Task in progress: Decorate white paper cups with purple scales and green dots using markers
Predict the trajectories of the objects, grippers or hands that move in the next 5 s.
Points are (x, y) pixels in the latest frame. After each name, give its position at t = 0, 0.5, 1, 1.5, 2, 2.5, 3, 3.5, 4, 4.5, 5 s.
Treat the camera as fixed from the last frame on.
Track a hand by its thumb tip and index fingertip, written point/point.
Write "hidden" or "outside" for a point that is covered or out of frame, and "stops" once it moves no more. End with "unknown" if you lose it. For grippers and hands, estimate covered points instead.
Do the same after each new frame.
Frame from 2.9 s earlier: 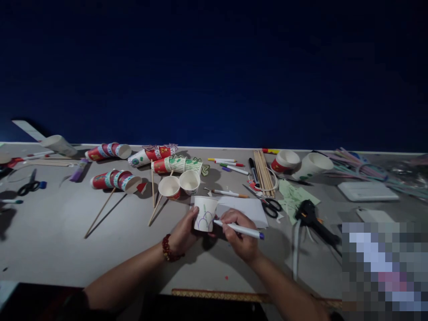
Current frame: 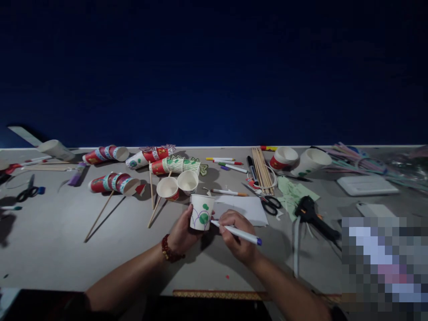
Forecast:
left hand: (196, 202)/(206, 205) (195, 205)/(206, 207) (200, 209)/(209, 212) (201, 209)/(210, 212) (198, 207)/(209, 209) (196, 205)/(206, 207) (194, 205)/(207, 204) (199, 210)/(206, 208) (200, 210)/(208, 207) (199, 210)/(207, 209) (196, 208)/(207, 210)

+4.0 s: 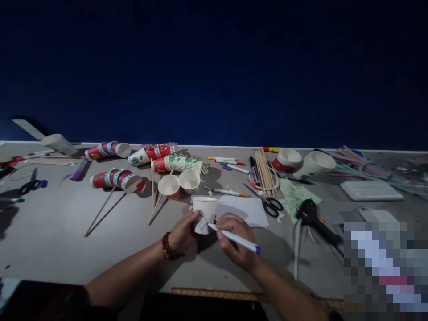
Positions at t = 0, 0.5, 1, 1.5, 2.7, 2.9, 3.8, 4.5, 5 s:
white marker with purple end: (235, 238) (238, 233) (238, 231) (238, 232) (235, 236) (235, 235) (237, 230) (241, 231) (243, 233)
right hand: (220, 231)/(217, 234) (223, 225)/(220, 227) (222, 223)/(222, 227) (223, 225)/(222, 228) (219, 230)/(217, 232) (220, 228)/(219, 230) (223, 224)/(221, 228) (226, 224)/(225, 226) (227, 225)/(226, 227)

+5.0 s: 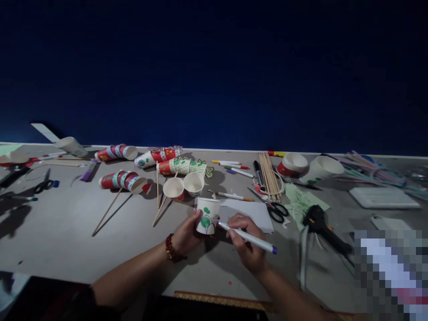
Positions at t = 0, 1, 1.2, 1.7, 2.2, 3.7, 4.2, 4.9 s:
white marker with purple end: (247, 237) (239, 240) (238, 240) (239, 240) (240, 239) stops
right hand: (231, 229)/(230, 231) (225, 233)/(224, 236) (223, 233)/(223, 236) (224, 233)/(223, 236) (225, 232)/(223, 235) (228, 228)/(227, 233) stops

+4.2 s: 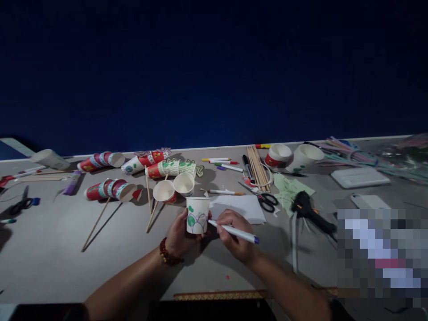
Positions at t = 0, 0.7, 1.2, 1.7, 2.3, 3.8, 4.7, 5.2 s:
white paper cup with purple scales and green print: (197, 215) (198, 216) (200, 217) (204, 220) (204, 222) (204, 221) (202, 220) (201, 219)
left hand: (190, 206)/(204, 207) (190, 207)/(205, 209) (190, 208)/(207, 208) (197, 212)/(209, 211) (198, 213)/(208, 212) (199, 213)/(207, 213) (195, 212)/(208, 214) (194, 210)/(207, 211)
right hand: (219, 225)/(219, 230) (219, 225)/(219, 229) (227, 224)/(224, 225) (229, 224)/(224, 226) (224, 226)/(222, 229) (221, 227)/(218, 229) (226, 220)/(223, 221) (224, 223)/(223, 226)

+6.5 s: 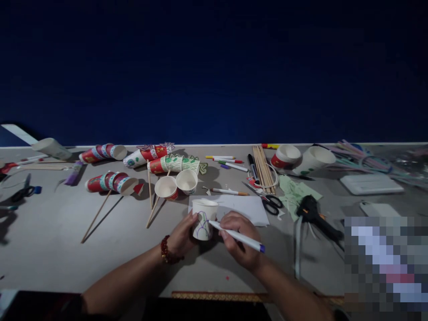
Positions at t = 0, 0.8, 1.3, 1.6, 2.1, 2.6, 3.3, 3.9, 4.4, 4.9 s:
white paper cup with purple scales and green print: (204, 219) (205, 220) (208, 223) (209, 225) (210, 227) (209, 226) (205, 221) stops
white marker with purple end: (237, 235) (245, 237) (248, 238) (250, 239) (250, 239) (250, 238) (248, 237) (239, 239) (238, 239) (241, 232)
left hand: (199, 212)/(207, 209) (199, 211)/(208, 210) (203, 218)/(211, 206) (205, 221)/(212, 211) (205, 222)/(214, 208) (204, 219)/(212, 208) (200, 211)/(209, 211) stops
right hand: (223, 231)/(220, 232) (230, 230)/(228, 231) (234, 230)/(231, 230) (235, 230)/(233, 230) (234, 232)/(233, 230) (233, 232)/(232, 231) (232, 229)/(229, 227) (224, 233)/(220, 234) (223, 232)/(218, 233) (227, 227)/(224, 227)

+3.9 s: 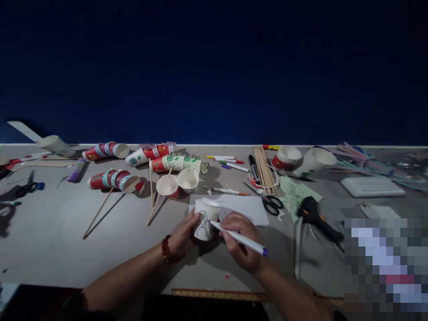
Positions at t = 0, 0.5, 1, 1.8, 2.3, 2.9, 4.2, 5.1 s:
left hand: (200, 212)/(210, 208) (200, 212)/(210, 206) (199, 210)/(208, 209) (194, 204)/(207, 205) (200, 214)/(209, 210) (204, 217)/(210, 207) (199, 215)/(210, 214) (194, 210)/(207, 208)
right hand: (225, 231)/(221, 232) (223, 230)/(219, 231) (228, 225)/(225, 225) (230, 226)/(228, 228) (230, 225)/(227, 228) (225, 231)/(221, 231) (229, 223)/(225, 224) (232, 226)/(229, 228)

